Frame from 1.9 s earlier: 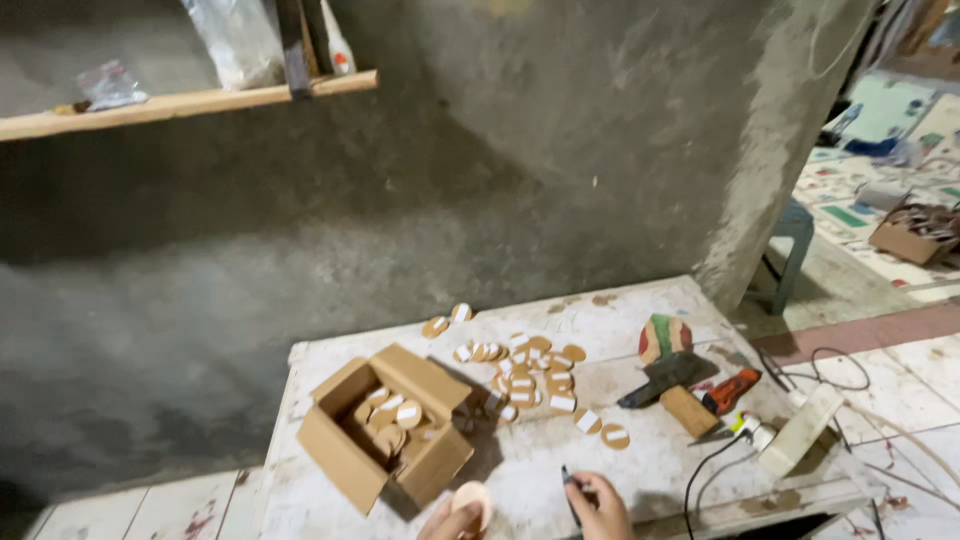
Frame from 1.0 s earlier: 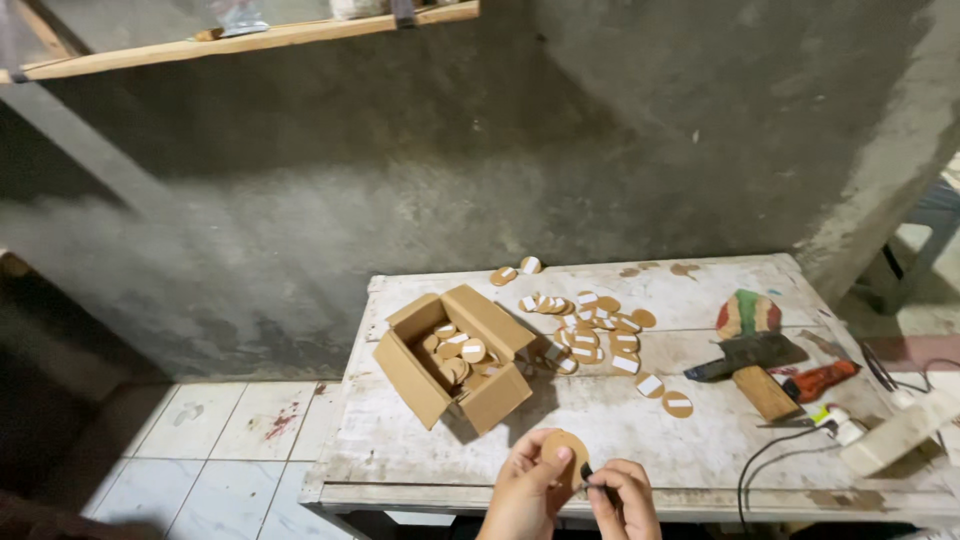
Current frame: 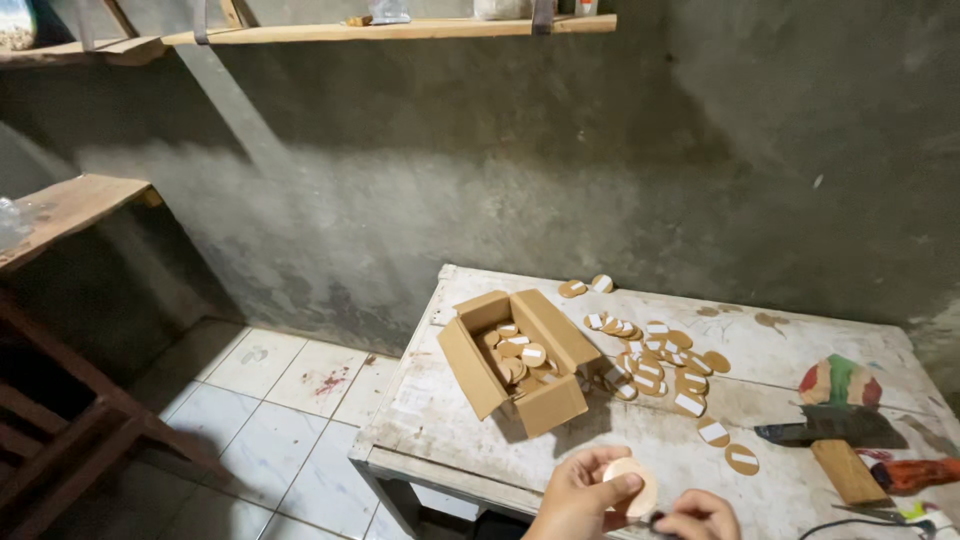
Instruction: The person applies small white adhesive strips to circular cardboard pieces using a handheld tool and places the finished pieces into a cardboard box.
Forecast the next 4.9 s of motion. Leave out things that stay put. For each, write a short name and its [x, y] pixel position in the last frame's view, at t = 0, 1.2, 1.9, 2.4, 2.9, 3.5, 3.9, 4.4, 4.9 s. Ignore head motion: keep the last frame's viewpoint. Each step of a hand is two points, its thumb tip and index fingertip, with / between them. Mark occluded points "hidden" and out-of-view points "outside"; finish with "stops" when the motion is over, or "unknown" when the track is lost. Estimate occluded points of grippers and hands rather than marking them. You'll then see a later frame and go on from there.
round brown cardboard disc: [630, 486] [612, 484] [629, 515] [623, 503] [616, 502] [595, 476] [615, 497] stops
small dark sandpaper piece: [657, 521] [668, 489] [661, 487] [665, 489] [659, 502] [669, 504] [649, 512] stops
left hand: [639, 475]/[626, 453] [621, 477]/[610, 457] [634, 499]/[626, 481] [634, 497]/[616, 480] [630, 501]/[621, 481] [609, 467]/[600, 467] [630, 493]/[629, 494] [634, 496]/[633, 496] [642, 513]/[630, 513]
right hand: [658, 527]/[660, 523] [679, 508]/[662, 499] [670, 502]/[659, 498] [672, 506]/[662, 502] [662, 515]/[654, 516] [678, 520]/[669, 517] [662, 522]/[647, 517] stops

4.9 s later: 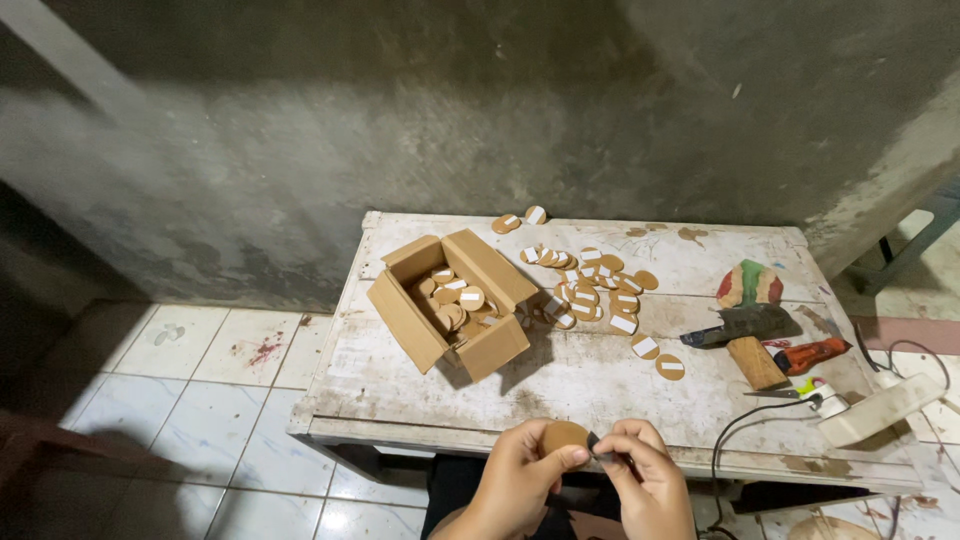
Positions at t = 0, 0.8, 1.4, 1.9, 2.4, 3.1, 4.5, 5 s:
round brown cardboard disc: [566, 444] [567, 433] [564, 440] [552, 423] [548, 422] [565, 422] [572, 397] [574, 403]
small dark sandpaper piece: [594, 444] [604, 430] [593, 431] [604, 429] [606, 415] [595, 423] [601, 410] [611, 412]
left hand: [587, 451]/[576, 454] [579, 441]/[557, 411] [570, 444]/[570, 406] [564, 421]/[556, 412] [565, 420]/[564, 414] [582, 428]/[583, 430] [575, 407]/[568, 392] [572, 405]/[578, 383]
right hand: [603, 452]/[595, 455] [612, 444]/[605, 442] [603, 437]/[593, 439] [614, 437]/[602, 440] [619, 424]/[605, 424] [612, 427]/[598, 429] [616, 418]/[602, 414] [625, 425]/[611, 419]

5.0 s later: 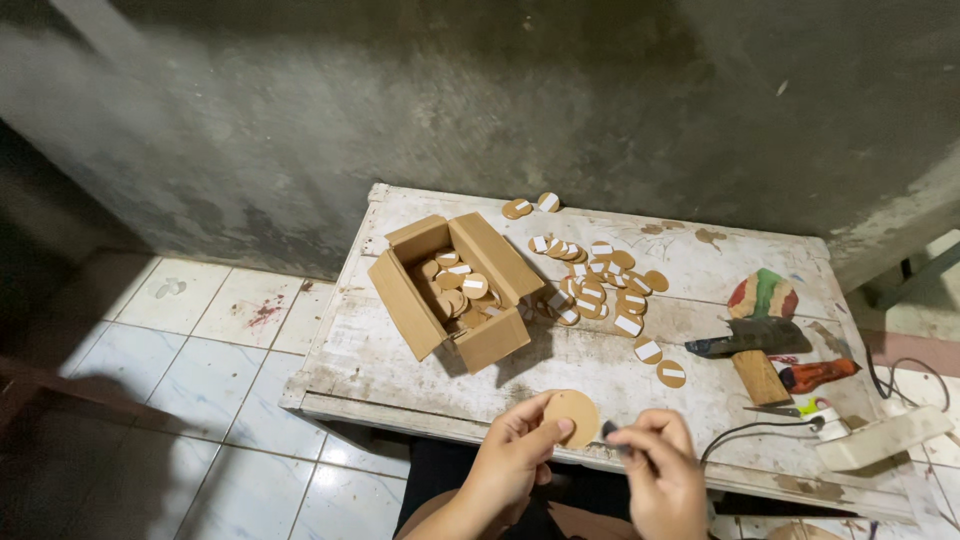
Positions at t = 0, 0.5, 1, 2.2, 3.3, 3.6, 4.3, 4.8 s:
round brown cardboard disc: [571, 418] [568, 422] [569, 424] [554, 414] [573, 444] [585, 462] [593, 472] [600, 480]
small dark sandpaper piece: [609, 430] [594, 418] [598, 432] [593, 435] [601, 431] [617, 432] [616, 437] [617, 442]
left hand: [570, 422]/[578, 397] [571, 428]/[580, 413] [573, 424]/[579, 419] [559, 412]/[565, 413] [581, 452]/[583, 452] [593, 465]/[595, 465] [602, 474]/[597, 478] [607, 481]/[594, 487]
right hand: [623, 446]/[608, 438] [610, 428]/[596, 426] [610, 445]/[597, 439] [599, 442]/[591, 445] [607, 437]/[602, 439] [619, 444]/[620, 438] [621, 453]/[621, 451] [636, 450]/[620, 457]

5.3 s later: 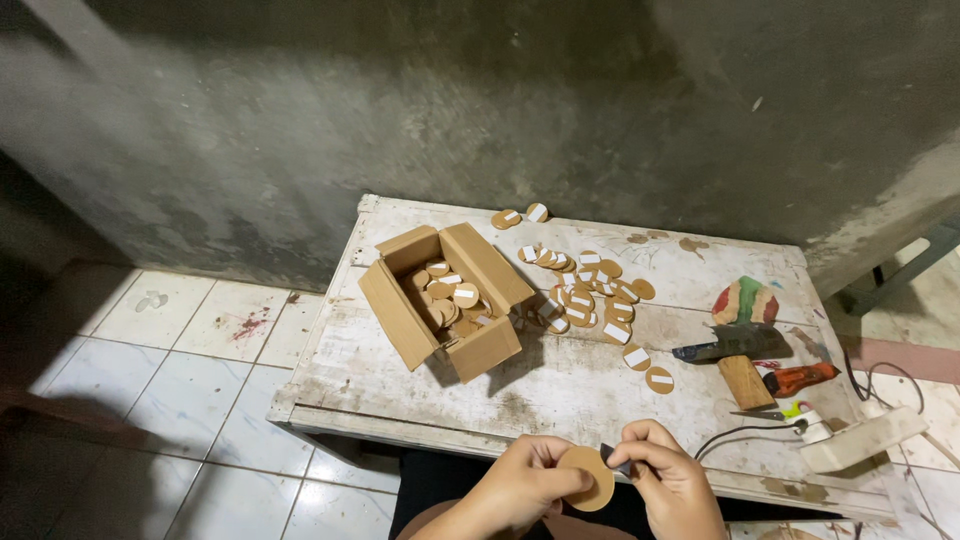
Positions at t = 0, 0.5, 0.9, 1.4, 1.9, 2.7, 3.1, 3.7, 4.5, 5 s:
round brown cardboard disc: [585, 478] [579, 450] [571, 449] [574, 477] [565, 465] [582, 505] [572, 499] [578, 506] hidden hidden
small dark sandpaper piece: [607, 453] [609, 441] [600, 452] [613, 454] [595, 462] [573, 452] [606, 483] [580, 447] [654, 464] hidden
left hand: [592, 479]/[577, 486] [586, 454]/[571, 426] [578, 441]/[581, 447] [588, 481]/[580, 480] [583, 471]/[578, 473] [583, 523]/[573, 511] [579, 519]/[571, 511] [591, 527]/[564, 513] [487, 310]/[468, 302] [566, 313]/[581, 301]
right hand: [629, 461]/[610, 467] [615, 452]/[611, 454] [609, 459]/[599, 462] [617, 468]/[616, 460] [599, 468]/[596, 472] [582, 458]/[579, 468] [598, 477]/[596, 485] [600, 452]/[586, 457] [663, 474]/[661, 469] unknown

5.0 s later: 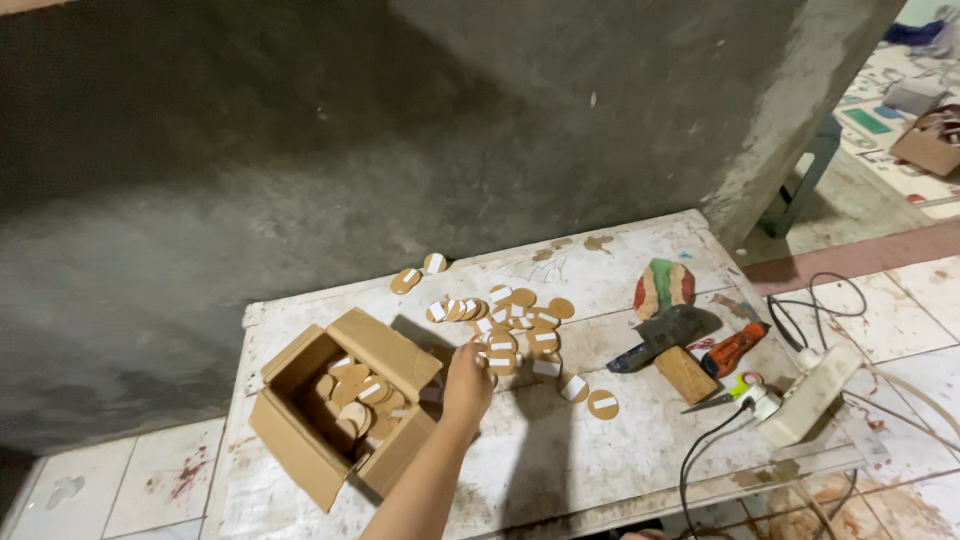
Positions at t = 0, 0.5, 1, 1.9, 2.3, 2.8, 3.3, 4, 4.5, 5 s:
small dark sandpaper piece: hidden hidden hidden [521, 510] [517, 527] outside outside outside [520, 530] [529, 521]
round brown cardboard disc: hidden hidden [510, 402] [496, 496] [493, 527] outside [476, 539] outside outside outside
left hand: [475, 374]/[487, 354] [517, 373]/[501, 361] [495, 387]/[508, 386] [493, 491]/[480, 470] [491, 522]/[490, 504] outside/[482, 528] [482, 534]/[479, 506] outside/[480, 516] outside/[493, 524] outside/[502, 530]

